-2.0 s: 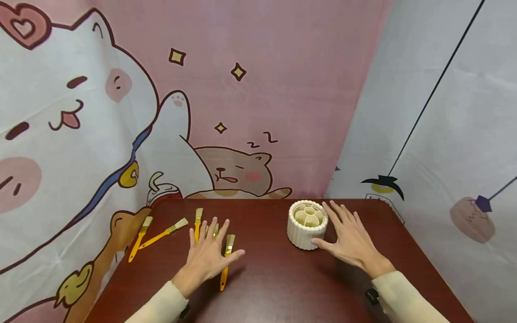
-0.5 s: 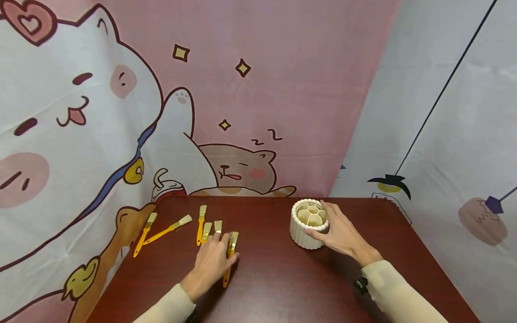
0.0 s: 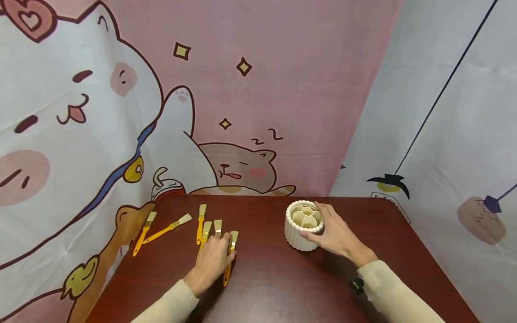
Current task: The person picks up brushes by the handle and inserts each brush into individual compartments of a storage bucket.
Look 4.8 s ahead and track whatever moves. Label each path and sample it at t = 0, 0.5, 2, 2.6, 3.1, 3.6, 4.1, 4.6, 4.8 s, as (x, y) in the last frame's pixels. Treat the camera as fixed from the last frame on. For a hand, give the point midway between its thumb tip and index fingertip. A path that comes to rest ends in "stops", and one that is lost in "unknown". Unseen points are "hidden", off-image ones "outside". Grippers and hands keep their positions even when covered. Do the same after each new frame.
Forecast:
white ribbed storage bucket: (304, 226) (298, 228) (284, 235) (280, 238) stops
yellow-handled paintbrush: (230, 256) (230, 254) (232, 243) (233, 237) (236, 225) (240, 216) (248, 210) (257, 206) (260, 209)
left hand: (239, 247) (239, 247) (240, 239) (241, 232) (245, 221) (248, 212) (253, 203) (260, 199) (263, 200)
right hand: (314, 218) (308, 220) (293, 227) (287, 230) unknown

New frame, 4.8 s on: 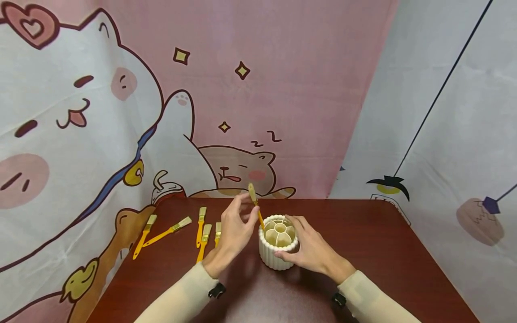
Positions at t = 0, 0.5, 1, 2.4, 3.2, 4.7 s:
yellow-handled paintbrush: (258, 211) (263, 220) (265, 224) (274, 223) stops
left hand: (262, 202) (268, 211) (269, 216) (233, 230) (224, 239) (227, 240)

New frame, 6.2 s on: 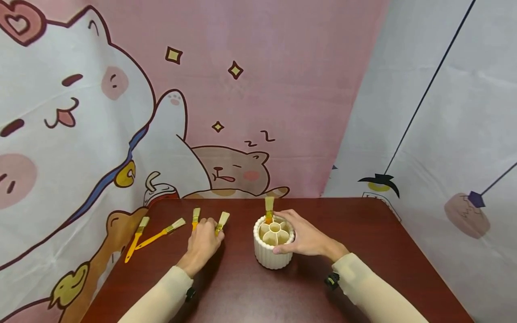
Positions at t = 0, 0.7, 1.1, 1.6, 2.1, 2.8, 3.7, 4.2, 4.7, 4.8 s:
yellow-handled paintbrush: (217, 232) (226, 223) (231, 220) (236, 215) (241, 210) (251, 217) (259, 225) stops
left hand: (225, 230) (234, 222) (238, 217) (240, 210) (243, 205) (254, 211) (262, 220) stops

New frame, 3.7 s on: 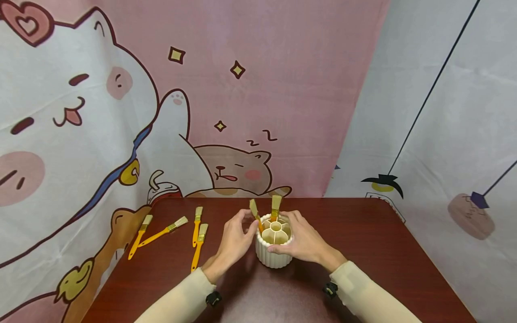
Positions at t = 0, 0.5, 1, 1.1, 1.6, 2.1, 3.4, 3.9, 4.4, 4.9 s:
left hand: (263, 219) (264, 223) (263, 223) (263, 223) (254, 221) (231, 230) (212, 243) stops

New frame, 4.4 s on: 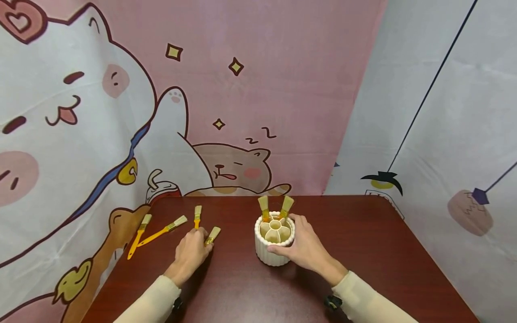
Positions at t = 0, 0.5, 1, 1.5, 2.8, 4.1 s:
yellow-handled paintbrush: (206, 244) (206, 244) (207, 244) (207, 244) (208, 241) (217, 222)
left hand: (214, 242) (214, 244) (215, 244) (215, 245) (215, 241) (226, 219)

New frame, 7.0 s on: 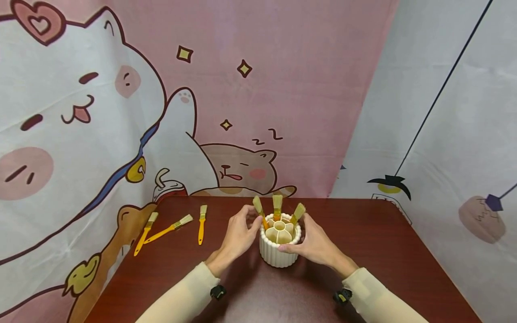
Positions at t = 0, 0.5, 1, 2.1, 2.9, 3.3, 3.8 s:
left hand: (266, 215) (268, 219) (269, 220) (255, 215) (222, 220) (216, 226) (212, 229)

